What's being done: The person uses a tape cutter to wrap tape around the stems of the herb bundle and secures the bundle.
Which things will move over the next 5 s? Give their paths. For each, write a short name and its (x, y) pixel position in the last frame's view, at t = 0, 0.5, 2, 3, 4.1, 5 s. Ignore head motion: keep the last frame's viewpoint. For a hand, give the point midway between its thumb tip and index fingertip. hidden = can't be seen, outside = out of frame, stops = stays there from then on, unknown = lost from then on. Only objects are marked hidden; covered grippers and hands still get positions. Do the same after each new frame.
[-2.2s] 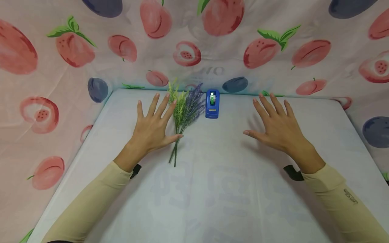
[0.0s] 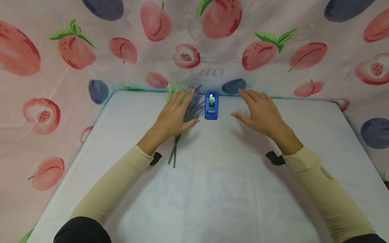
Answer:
left hand: (197, 106) (201, 100) (209, 98) (212, 100) stops
right hand: (237, 103) (236, 100) (225, 97) (222, 99) (211, 97) (214, 99)

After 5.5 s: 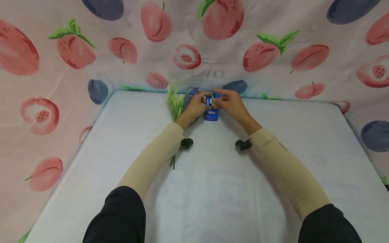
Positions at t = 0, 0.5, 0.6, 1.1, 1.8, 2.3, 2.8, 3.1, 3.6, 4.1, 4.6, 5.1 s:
strip of clear tape: hidden hidden hidden (213, 106) (212, 107) (213, 108) (212, 110) (212, 110) (212, 112) (212, 113) stops
right hand: (213, 95) (213, 104) (213, 105) (214, 107) (215, 108) (216, 109) (215, 113) (215, 114) (215, 116) (214, 118) (214, 120) (214, 122)

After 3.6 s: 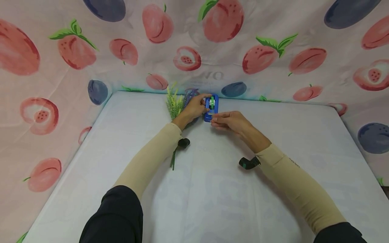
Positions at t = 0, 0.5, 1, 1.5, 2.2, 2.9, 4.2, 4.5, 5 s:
strip of clear tape: (211, 113) (212, 115) (211, 116) (211, 117) (212, 119) (212, 120) (211, 123) stops
right hand: (215, 117) (214, 119) (214, 121) (214, 123) (213, 126) (213, 128) (212, 133) stops

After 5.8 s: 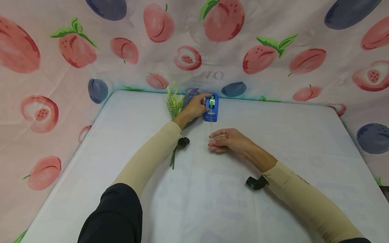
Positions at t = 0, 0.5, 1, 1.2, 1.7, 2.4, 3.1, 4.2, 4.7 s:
bundle of green and purple artificial lavender: (176, 112) (176, 112) (176, 112) (176, 112) (176, 112) (176, 112) (182, 120) (186, 116) (209, 112)
left hand: (212, 102) (212, 102) (211, 101) (209, 100) (201, 105) (179, 134) (183, 141) (181, 142) (194, 142)

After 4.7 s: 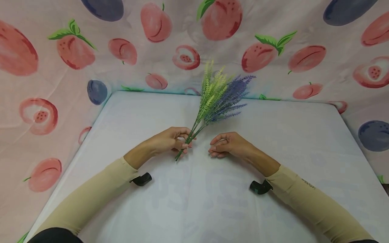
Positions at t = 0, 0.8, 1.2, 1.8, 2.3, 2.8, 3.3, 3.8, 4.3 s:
bundle of green and purple artificial lavender: (208, 111) (239, 116) (244, 124) (244, 125) (242, 126) (249, 132) (250, 132) (255, 135) (260, 137)
left hand: (193, 142) (210, 133) (210, 136) (211, 137) (210, 138) (209, 140) (206, 136) stops
right hand: (213, 146) (213, 146) (214, 146) (214, 147) (212, 147) (211, 145) (210, 134) (215, 141) (218, 141)

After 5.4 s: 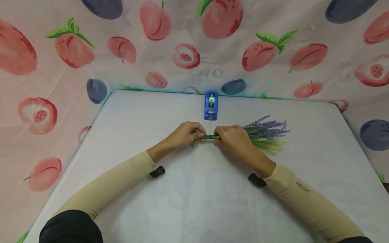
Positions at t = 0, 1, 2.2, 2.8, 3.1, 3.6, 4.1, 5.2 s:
bundle of green and purple artificial lavender: (253, 136) (256, 135) (255, 132) (256, 127) (256, 127) (255, 125) (259, 125) (260, 124)
left hand: (205, 136) (206, 137) (206, 134) (204, 130) (205, 129) (204, 129) (204, 126) (206, 124)
right hand: (216, 137) (219, 136) (219, 133) (219, 130) (220, 129) (220, 128) (222, 127) (224, 123)

